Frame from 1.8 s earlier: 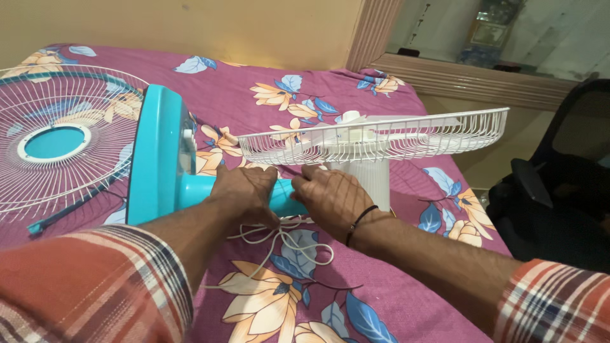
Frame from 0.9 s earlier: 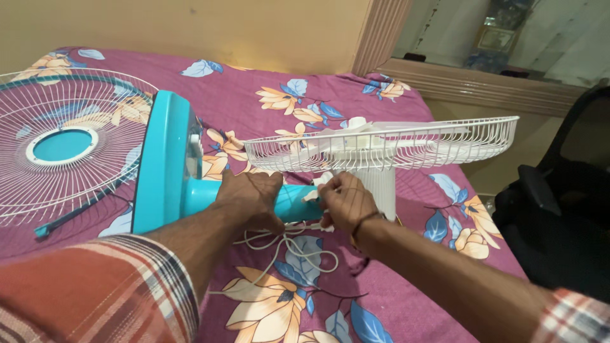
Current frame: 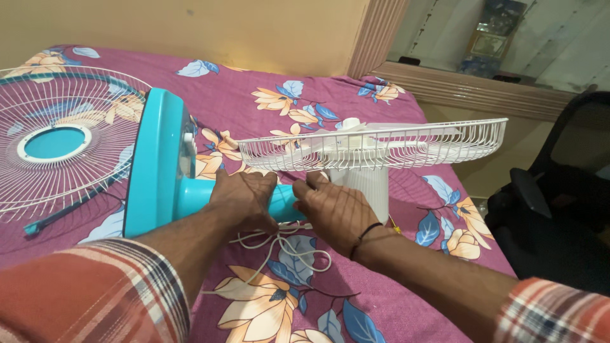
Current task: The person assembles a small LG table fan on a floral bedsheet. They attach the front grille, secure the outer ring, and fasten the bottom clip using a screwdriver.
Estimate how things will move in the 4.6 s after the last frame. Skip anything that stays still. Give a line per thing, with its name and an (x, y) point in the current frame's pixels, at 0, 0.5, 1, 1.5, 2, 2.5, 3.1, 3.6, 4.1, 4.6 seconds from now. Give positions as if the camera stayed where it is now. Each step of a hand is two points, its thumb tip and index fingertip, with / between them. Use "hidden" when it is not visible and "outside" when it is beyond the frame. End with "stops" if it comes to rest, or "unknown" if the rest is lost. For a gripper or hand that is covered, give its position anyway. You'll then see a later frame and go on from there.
white tightening knob: (318, 179) (313, 184) (308, 189) hidden hidden hidden hidden hidden (314, 188) (313, 190)
left hand: (271, 233)/(265, 194) (274, 234)/(266, 190) (270, 238)/(263, 193) (285, 233)/(277, 175) (282, 225)/(280, 168) (275, 225)/(277, 174) (273, 226)/(276, 177) (277, 225)/(268, 180) stops
right hand: (297, 208)/(303, 196) (306, 194)/(315, 186) (311, 191)/(320, 179) (305, 204)/(303, 196) (304, 196)/(306, 191) (302, 175)/(329, 152) (313, 207)/(300, 190) (307, 190)/(313, 188) (313, 195)/(328, 177) (325, 216)/(302, 193)

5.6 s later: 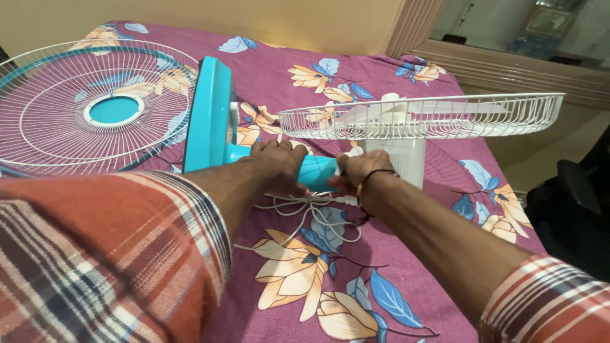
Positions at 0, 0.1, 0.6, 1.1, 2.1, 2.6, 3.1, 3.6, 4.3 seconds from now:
right hand: (340, 157)/(342, 167) (341, 160)/(338, 165) (360, 189)/(322, 167) (343, 177)/(328, 165) (345, 167)/(339, 173) (356, 186)/(336, 156) (358, 178)/(323, 160) (344, 172)/(337, 159) (346, 166)/(349, 159)

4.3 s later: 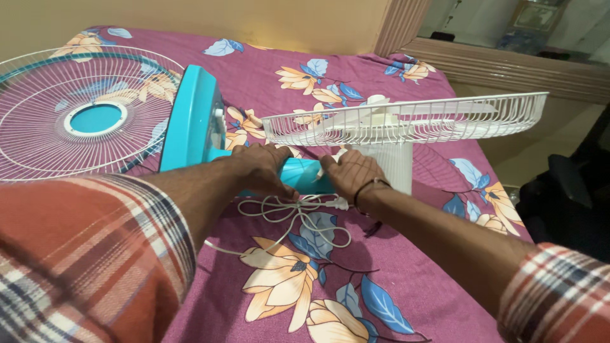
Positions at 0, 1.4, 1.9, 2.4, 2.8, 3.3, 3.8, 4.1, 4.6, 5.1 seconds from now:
teal and white table fan: (345, 143) (342, 148) (338, 148) (337, 148) (337, 152) (340, 151) stops
white tightening knob: (322, 171) (325, 176) (327, 179) (332, 177) (335, 176) hidden hidden hidden hidden (330, 176)
right hand: (334, 169)/(338, 162) (330, 161)/(349, 162) (341, 185)/(323, 164) (330, 175)/(335, 168) (333, 180)/(343, 180) (335, 195)/(318, 170) (322, 192)/(329, 177) (318, 185)/(313, 180) (317, 165)/(340, 175) (322, 187)/(338, 167)

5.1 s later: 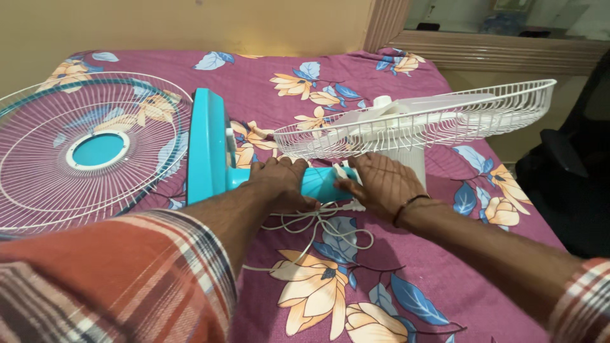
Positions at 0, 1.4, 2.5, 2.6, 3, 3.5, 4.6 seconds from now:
teal and white table fan: (354, 149) (353, 147) (351, 147) (351, 148) (349, 153) (358, 147) (364, 95)
left hand: (317, 210)/(301, 168) (316, 208)/(301, 164) (316, 209)/(299, 166) (316, 210)/(299, 166) (315, 205)/(299, 160) (313, 205)/(301, 171) (316, 151)/(300, 119)
right hand: (339, 185)/(351, 164) (359, 179)/(332, 168) (341, 205)/(345, 171) (358, 206)/(366, 173) (511, 135)/(498, 140) (519, 57)/(508, 97) (488, 77)/(479, 69)

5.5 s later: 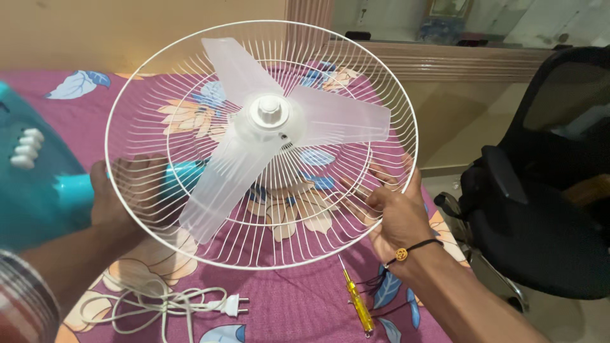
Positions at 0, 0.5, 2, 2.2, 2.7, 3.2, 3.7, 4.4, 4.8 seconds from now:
teal and white table fan: (238, 152) (239, 161) (250, 192) stops
left hand: (171, 198)/(160, 176) (168, 217)/(150, 160) (69, 249)/(10, 183) (65, 278)/outside outside outside outside outside outside
right hand: (371, 200)/(401, 153) (373, 199)/(388, 175) (388, 270)/(385, 260) (401, 263)/(419, 243) (287, 342)/(305, 282) outside outside outside outside

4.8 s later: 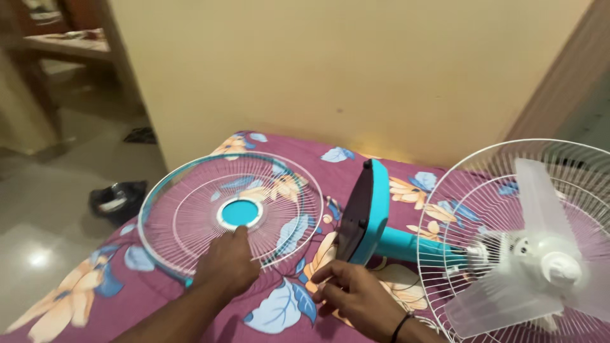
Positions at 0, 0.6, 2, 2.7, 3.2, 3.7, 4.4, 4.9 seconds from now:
front wire grille with teal LG cap: (239, 212) (236, 213) (243, 124) (257, 125) (381, 169) (546, 219) outside outside
strip of clear tape: hidden hidden hidden (155, 108) (155, 108) (530, 176) (562, 125) (374, 128)
left hand: (255, 262)/(242, 238) (225, 281)/(223, 279) (96, 103)/(132, 108) (8, 249)/(36, 228) (161, 258)/(218, 249) (554, 220)/(530, 178) (565, 144)/(544, 155) (370, 140)/(369, 158)
right hand: (320, 287)/(312, 284) (316, 281)/(311, 275) (289, 246)/(292, 238) (414, 242)/(389, 250) outside outside outside outside

